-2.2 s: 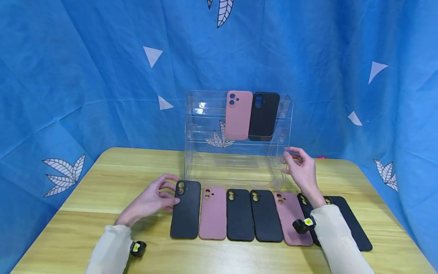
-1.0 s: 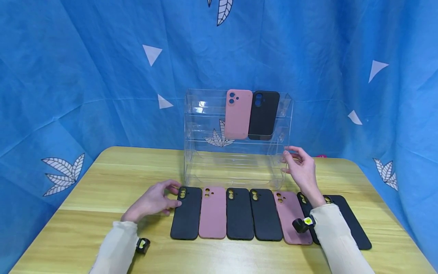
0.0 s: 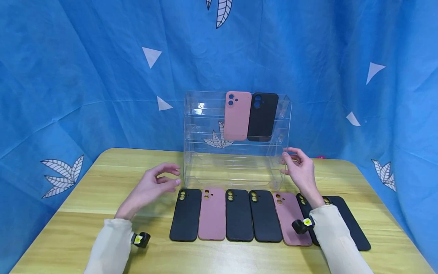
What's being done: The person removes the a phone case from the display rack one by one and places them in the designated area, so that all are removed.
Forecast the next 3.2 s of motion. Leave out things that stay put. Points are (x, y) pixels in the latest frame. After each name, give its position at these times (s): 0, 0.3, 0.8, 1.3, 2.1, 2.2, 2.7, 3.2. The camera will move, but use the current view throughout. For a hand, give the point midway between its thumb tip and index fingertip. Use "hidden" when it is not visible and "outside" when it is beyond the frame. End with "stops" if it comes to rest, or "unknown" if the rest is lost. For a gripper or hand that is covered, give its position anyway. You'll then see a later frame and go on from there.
left hand: (182, 173) (186, 161) (199, 140) (213, 124) (225, 114) stops

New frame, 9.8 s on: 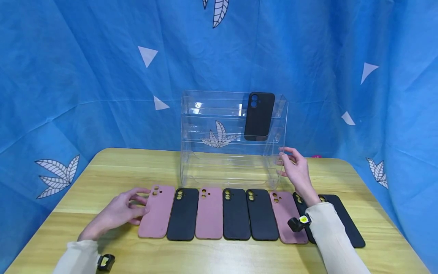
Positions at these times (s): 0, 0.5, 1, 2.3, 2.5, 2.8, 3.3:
left hand: (153, 200) (154, 202) (161, 178) (216, 143) (223, 138) (230, 131) (238, 120)

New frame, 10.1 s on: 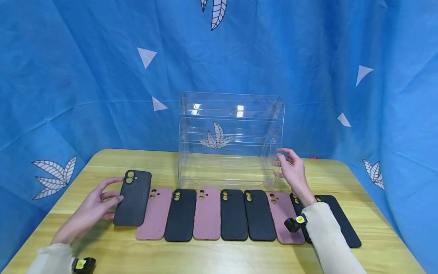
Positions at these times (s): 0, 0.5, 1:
black phone case: (133, 198) (128, 207) (128, 211)
left hand: (127, 185) (123, 194) (124, 200)

